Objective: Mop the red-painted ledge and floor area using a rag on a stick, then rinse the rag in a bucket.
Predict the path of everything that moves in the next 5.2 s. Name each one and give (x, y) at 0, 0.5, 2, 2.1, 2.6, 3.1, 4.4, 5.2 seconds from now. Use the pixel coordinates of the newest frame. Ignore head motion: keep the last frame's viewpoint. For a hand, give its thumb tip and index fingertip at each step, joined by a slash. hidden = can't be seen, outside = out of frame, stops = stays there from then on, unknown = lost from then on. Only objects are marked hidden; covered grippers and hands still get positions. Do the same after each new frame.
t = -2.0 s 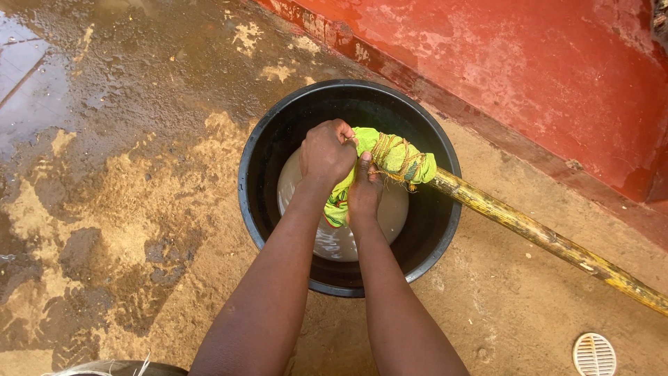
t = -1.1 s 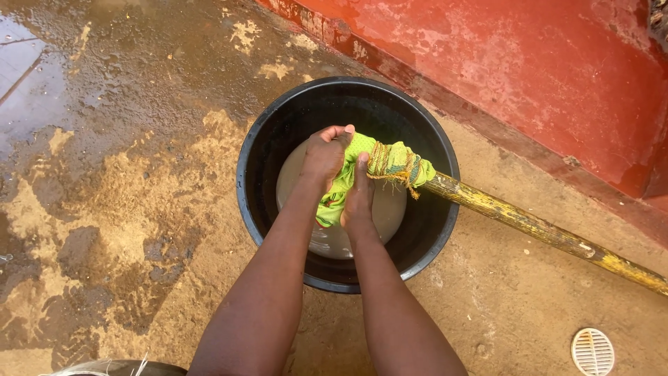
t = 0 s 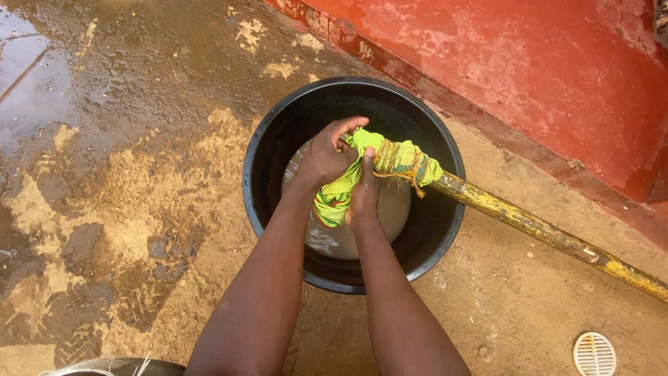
yellow stick mop with green rag: (476, 198) (470, 195) (493, 210) (494, 209) (496, 214) (494, 219) (498, 224) (479, 222)
left hand: (355, 149)/(361, 116) (357, 140)/(357, 132) (367, 140)/(365, 134) (368, 143)/(366, 137) (384, 146)/(380, 136) (370, 146)/(370, 140) (381, 139)/(385, 133) (366, 131)/(363, 131)
right hand: (372, 150)/(356, 151) (366, 156)/(352, 149) (374, 137)/(374, 130) (379, 138)/(378, 130) (380, 144)/(378, 123) (386, 156)/(391, 139) (392, 147)/(402, 141) (379, 141)/(378, 142)

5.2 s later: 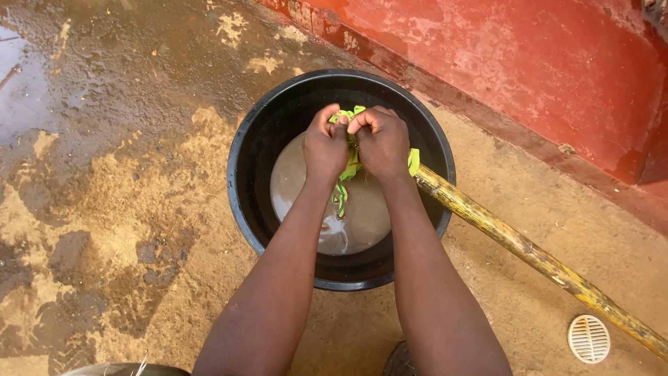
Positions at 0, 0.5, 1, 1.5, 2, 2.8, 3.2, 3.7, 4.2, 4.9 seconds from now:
yellow stick mop with green rag: (459, 204) (443, 209) (432, 219) (402, 228) (427, 221) (444, 205) (435, 183) (445, 193) (401, 215) (417, 209)
left hand: (342, 118)/(341, 119) (319, 131)/(308, 141) (333, 168)/(324, 148) (318, 173)/(294, 165) (342, 193)/(312, 149) (344, 208)/(342, 167) (320, 154)/(320, 161) (351, 195)/(336, 180) (305, 160)/(311, 165) (315, 170)/(312, 175)
right hand: (356, 127)/(354, 127) (318, 171)/(317, 172) (319, 209)/(345, 189) (325, 232)/(325, 228) (331, 196)/(370, 162) (319, 199)/(329, 182) (303, 214)/(321, 189) (340, 220)/(364, 193) (285, 194)/(300, 207) (343, 198)/(359, 199)

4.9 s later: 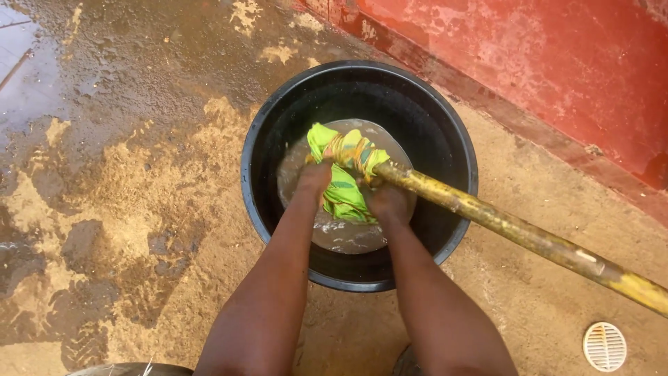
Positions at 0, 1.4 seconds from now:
yellow stick mop with green rag: (433, 191) (469, 169)
left hand: (329, 150)/(325, 156) (366, 121)/(373, 119)
right hand: (358, 179)/(373, 181) (394, 149)/(376, 150)

